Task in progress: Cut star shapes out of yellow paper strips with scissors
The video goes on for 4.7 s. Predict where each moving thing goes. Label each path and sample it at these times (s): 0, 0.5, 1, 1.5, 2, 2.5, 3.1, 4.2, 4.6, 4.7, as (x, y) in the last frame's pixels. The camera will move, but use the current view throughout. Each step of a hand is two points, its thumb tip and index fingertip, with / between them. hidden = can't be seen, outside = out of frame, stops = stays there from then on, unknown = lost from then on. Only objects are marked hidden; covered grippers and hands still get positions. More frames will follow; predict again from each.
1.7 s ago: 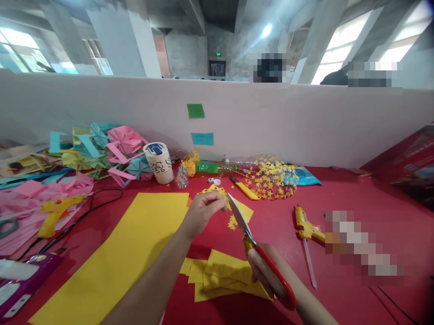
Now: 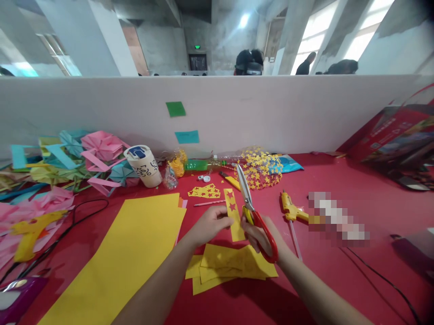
red-handled scissors: (252, 210) (239, 215) (237, 229) stops
yellow paper strip with star cutouts: (234, 215) (209, 188) (208, 189) (209, 189) (209, 188) (208, 188) (206, 190) (209, 193) stops
left hand: (234, 219)/(237, 223) (209, 195)/(203, 204) (207, 196)/(199, 204) (206, 196)/(199, 205) (207, 196)/(200, 205) (208, 195)/(201, 205) (208, 196)/(205, 205) (212, 197)/(213, 211) stops
right hand: (241, 221)/(242, 226) (230, 226)/(238, 232) (232, 239)/(241, 250) (232, 236)/(242, 250) (232, 236)/(241, 250) (230, 237)/(241, 248) (228, 238)/(242, 248) (233, 235)/(238, 256) stops

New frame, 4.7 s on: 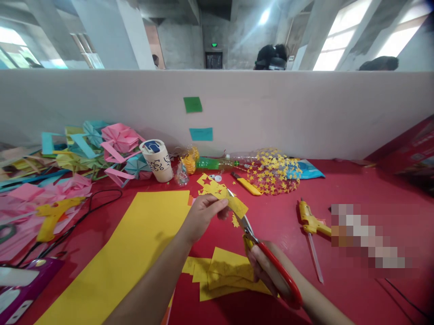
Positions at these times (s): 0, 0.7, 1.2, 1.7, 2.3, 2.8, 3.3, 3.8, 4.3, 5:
left hand: (227, 200)/(228, 216) (219, 194)/(215, 203) (220, 197)/(211, 206) (219, 197)/(213, 206) (224, 194)/(227, 209) (222, 196)/(220, 206) (222, 197)/(219, 205) (221, 197)/(218, 206) (221, 197)/(218, 206) (223, 198)/(213, 211)
right hand: (247, 244)/(254, 268) (245, 246)/(253, 263) (248, 246)/(253, 266) (242, 246)/(252, 263) (248, 245)/(254, 261) (246, 247)/(252, 263) (242, 252)/(252, 266) (241, 255)/(253, 266) (241, 255)/(252, 266) (244, 247)/(254, 263)

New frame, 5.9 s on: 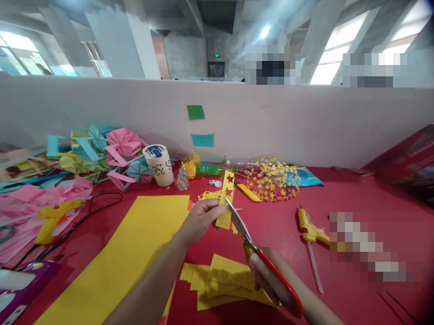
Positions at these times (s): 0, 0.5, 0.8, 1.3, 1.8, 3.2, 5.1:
left hand: (226, 207)/(214, 219) (221, 202)/(220, 212) (218, 198)/(214, 203) (220, 199)/(213, 207) (224, 203)/(224, 211) (219, 201)/(216, 211) (226, 204)/(226, 214)
right hand: (245, 253)/(250, 277) (240, 258)/(248, 271) (239, 258)/(247, 269) (240, 253)/(251, 268) (243, 253)/(249, 269) (241, 259)/(249, 275) unknown

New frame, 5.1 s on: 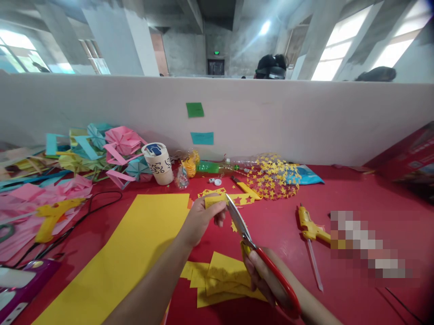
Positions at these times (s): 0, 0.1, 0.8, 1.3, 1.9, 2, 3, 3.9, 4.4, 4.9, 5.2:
yellow paper strip with star cutouts: (228, 200) (228, 199) (223, 196) (221, 197) (220, 198) (220, 198) (218, 200) (222, 201) (221, 201) (223, 200) (222, 196)
left hand: (225, 202)/(226, 212) (224, 202)/(224, 212) (222, 199)/(222, 208) (220, 199)/(219, 208) (218, 202)/(216, 211) (218, 202)/(216, 211) (217, 203)/(212, 213) (222, 204)/(220, 214) (223, 203)/(221, 213) (221, 202)/(218, 213) (217, 198)/(214, 205)

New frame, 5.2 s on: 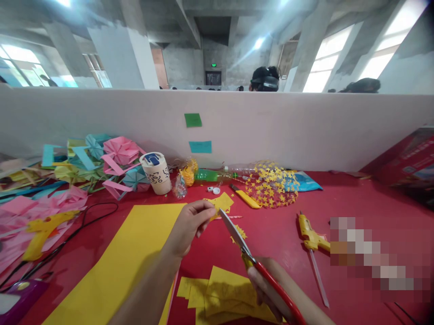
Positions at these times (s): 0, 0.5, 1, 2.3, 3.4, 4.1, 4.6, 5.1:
red-handled scissors: (250, 258) (249, 259) (249, 258) (248, 260) (249, 259) (249, 258) (249, 259) (266, 244)
left hand: (215, 208)/(213, 215) (215, 212)/(213, 217) (218, 210)/(217, 220) stops
right hand: (240, 265)/(246, 282) (242, 267)/(255, 286) (242, 268)/(251, 285) (243, 274)/(257, 293) (245, 272)/(253, 290) (244, 265)/(255, 288) (243, 269)/(253, 288) unknown

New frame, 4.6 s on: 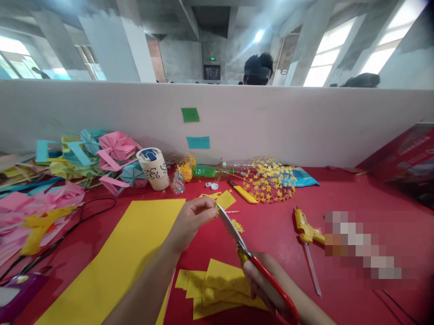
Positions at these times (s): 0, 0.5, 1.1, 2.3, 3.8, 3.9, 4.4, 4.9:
red-handled scissors: (245, 252) (261, 237) (279, 222) (276, 227) (250, 245) stops
yellow paper strip with star cutouts: (222, 202) (220, 204) (246, 230) (250, 228) (205, 198) stops
left hand: (216, 210)/(210, 218) (216, 210)/(213, 218) (232, 226)/(229, 233) (245, 224)/(248, 239) (226, 207)/(225, 219) stops

